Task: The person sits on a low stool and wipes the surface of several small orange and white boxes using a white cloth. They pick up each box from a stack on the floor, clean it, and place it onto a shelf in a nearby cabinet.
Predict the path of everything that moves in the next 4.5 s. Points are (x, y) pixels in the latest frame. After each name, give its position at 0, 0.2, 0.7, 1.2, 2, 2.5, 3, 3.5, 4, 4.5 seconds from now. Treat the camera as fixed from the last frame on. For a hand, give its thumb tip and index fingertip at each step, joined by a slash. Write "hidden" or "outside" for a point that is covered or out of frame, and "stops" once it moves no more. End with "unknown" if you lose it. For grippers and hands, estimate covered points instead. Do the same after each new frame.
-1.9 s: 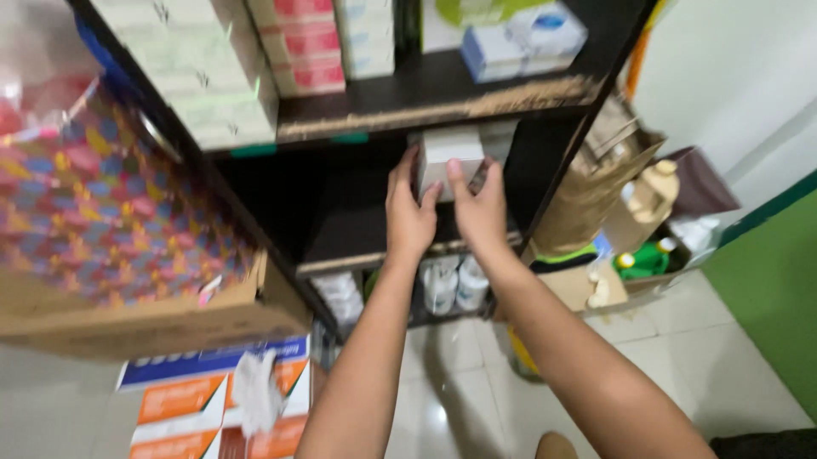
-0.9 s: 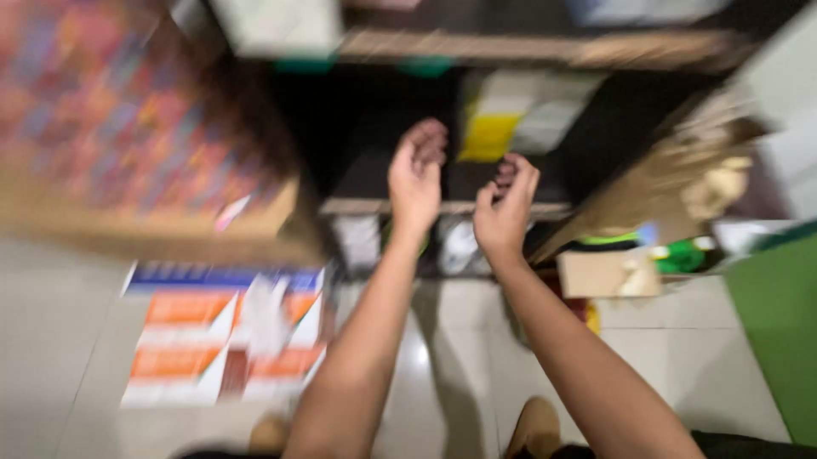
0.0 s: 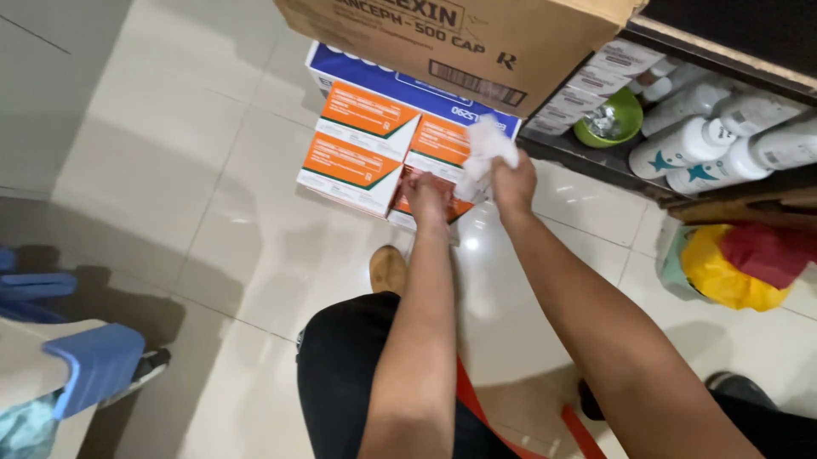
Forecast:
white cloth: (486, 153) (493, 161) (547, 223) (596, 304) (609, 312) (633, 299) (585, 310) (619, 300) (634, 279) (629, 277)
orange and white box: (421, 207) (422, 203) (478, 187) (581, 240) (585, 250) (585, 241) (598, 244) (591, 246) (562, 244) (552, 247)
left hand: (430, 168)/(409, 171) (442, 168)/(406, 170) (473, 191)/(441, 188) (539, 225)/(545, 223) (560, 239)/(551, 228) (557, 243)/(553, 217) (549, 226)/(576, 238) (547, 215)/(578, 212) (523, 216)/(555, 208) (523, 212)/(550, 217)
right hand: (495, 158)/(505, 148) (501, 163)/(507, 154) (551, 228)/(554, 211) (552, 331)/(551, 286) (610, 290)/(621, 259) (600, 306)/(617, 263) (565, 319)/(570, 270) (623, 283)/(639, 248) (632, 278)/(641, 242) (644, 297)/(620, 269)

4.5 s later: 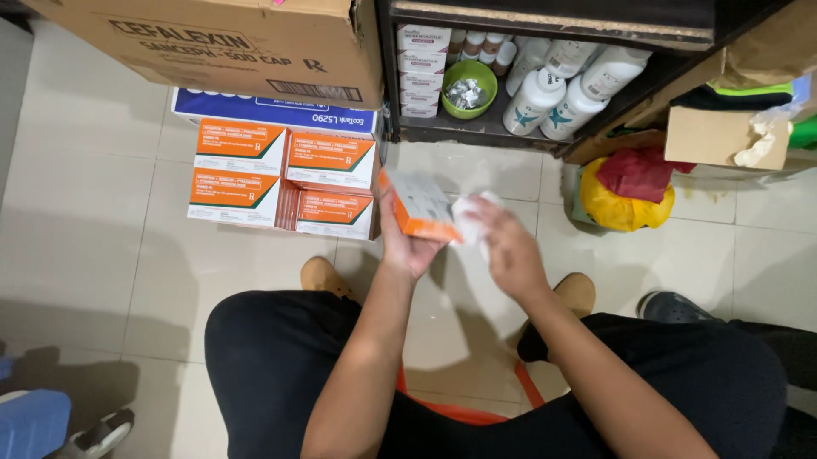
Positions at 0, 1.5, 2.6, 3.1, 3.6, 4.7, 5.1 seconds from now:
white cloth: (472, 217) (648, 7) (648, 7) (648, 7) (648, 7) (648, 7) outside
orange and white box: (419, 209) (480, 121) outside outside stops
orange and white box: (331, 159) (331, 159) (331, 159) (331, 159) (331, 159) (428, 203) (520, 219)
left hand: (391, 186)/(428, 187) (468, 108)/(445, 81) (449, 71)/(444, 2) (440, 70)/(450, 8) (307, 198)/(294, 178) (413, 181)/(407, 182) (491, 208)/(494, 225)
right hand: (490, 231)/(463, 212) (542, 139)/(547, 93) (466, 2)/outside (479, 0)/outside (382, 204)/(369, 188) (457, 189)/(462, 182) (610, 31)/outside

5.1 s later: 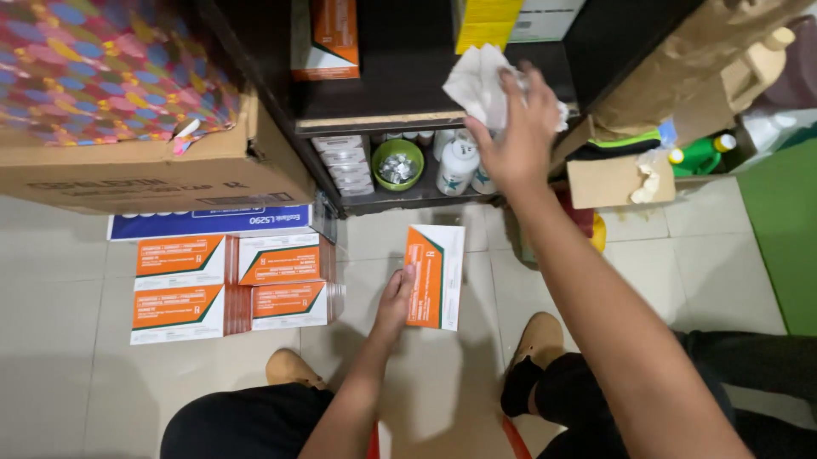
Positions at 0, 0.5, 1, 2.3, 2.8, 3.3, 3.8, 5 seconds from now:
white cloth: (488, 87) (462, 210) (396, 260) (407, 296) (367, 312) (367, 297) (405, 293) (452, 245)
orange and white box: (434, 277) (400, 282) (417, 315) (380, 303) (369, 297) (397, 290) (368, 294) (379, 305)
left hand: (412, 268)/(421, 282) (387, 274)/(389, 264) (388, 281)/(418, 279) (369, 275)/(393, 269) (353, 280)/(389, 268) (368, 276)/(398, 271) (347, 266)/(381, 252) (384, 277)/(405, 281)
right hand: (466, 115)/(500, 73) (473, 189)/(473, 184) (407, 281)/(397, 249) (406, 306)/(412, 272) (372, 325)/(357, 301) (373, 308)/(359, 295) (398, 296)/(399, 273) (454, 233)/(450, 207)

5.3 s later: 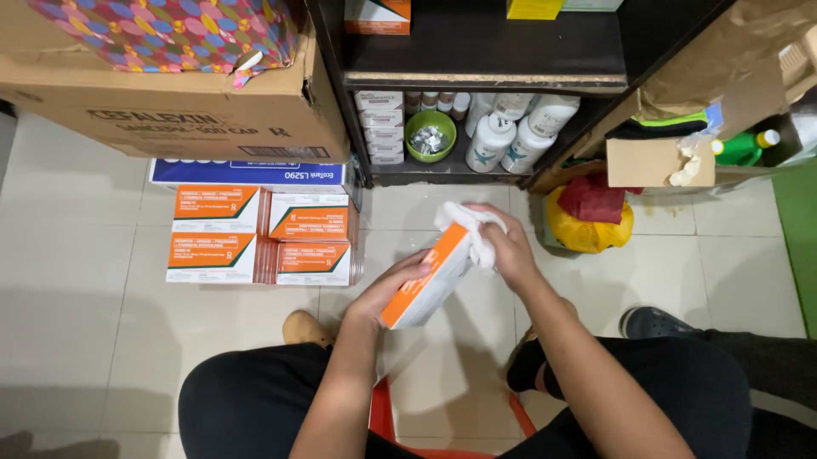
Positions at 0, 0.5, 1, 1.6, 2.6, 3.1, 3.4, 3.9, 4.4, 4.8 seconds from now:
white cloth: (475, 229) (505, 113) (537, 53) stops
orange and white box: (428, 277) (425, 260) (403, 222) (423, 147) (457, 171) (429, 124) (397, 86) (395, 6) outside (374, 20)
left hand: (424, 272)/(433, 250) (408, 237)/(453, 253) (397, 200)/(376, 197) (379, 171)/(385, 153) (411, 189)/(431, 185) (402, 150)/(415, 156) (379, 143)/(355, 135) (401, 82)/(366, 61) (384, 37)/(360, 33) (370, 78)/(358, 40)
right hand: (481, 223)/(465, 203) (512, 134)/(522, 101) (448, 172)/(455, 137) (454, 159)/(469, 137) (578, 66)/(507, 81) (469, 150)/(476, 120) (434, 123)/(446, 96) (408, 60)/(431, 34) (382, 73)/(385, 7) (415, 80)/(433, 29)

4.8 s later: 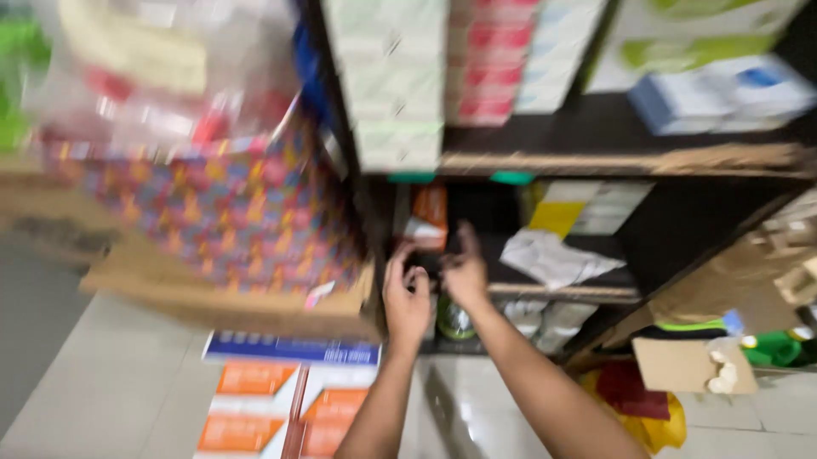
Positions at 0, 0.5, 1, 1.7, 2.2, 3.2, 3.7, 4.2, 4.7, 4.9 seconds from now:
white cloth: (555, 260) (555, 260) (555, 260) (555, 260) (528, 242) outside outside (492, 443) outside (492, 434)
orange and white box: (338, 398) (338, 398) (341, 392) (448, 411) (499, 426) outside outside outside outside outside
left hand: (419, 271)/(411, 244) (365, 433)/(354, 426) (368, 414)/(354, 415) (404, 399)/(402, 401) (466, 441)/(466, 415) (465, 431)/(499, 436) (446, 428)/(487, 432) (461, 439)/(455, 407) (432, 441)/(469, 425) (431, 424)/(472, 418)
right hand: (451, 261)/(465, 225) (408, 414)/(407, 393) (393, 413)/(401, 405) (488, 418)/(492, 393) (538, 264)/(535, 240) outside outside (489, 454)/(497, 417) outside/(444, 443) (485, 423)/(502, 387)

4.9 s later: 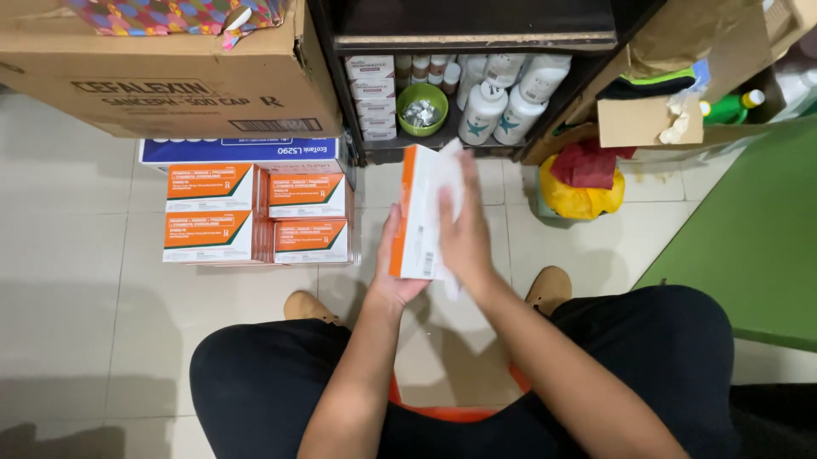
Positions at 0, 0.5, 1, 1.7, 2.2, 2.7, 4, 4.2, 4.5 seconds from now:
white cloth: (452, 204) (445, 215) (410, 232) (484, 160) (488, 253) outside outside stops
orange and white box: (421, 212) (414, 211) (400, 216) (448, 230) (472, 203) (402, 201) (407, 132) (402, 124) (395, 38)
left hand: (390, 207)/(433, 202) (383, 205)/(416, 194) (366, 203)/(401, 197) (458, 249)/(448, 189) (468, 265)/(460, 167) (398, 187)/(412, 172) (381, 184)/(366, 155) (372, 179)/(360, 154) (359, 102)/(348, 85)
right hand: (445, 191)/(464, 154) (444, 192)/(456, 164) (413, 251)/(394, 226) (493, 157)/(490, 165) (478, 210)/(470, 208) (488, 26)/outside (452, 170)/(443, 146) (441, 172)/(442, 144) (440, 100)/(449, 70)

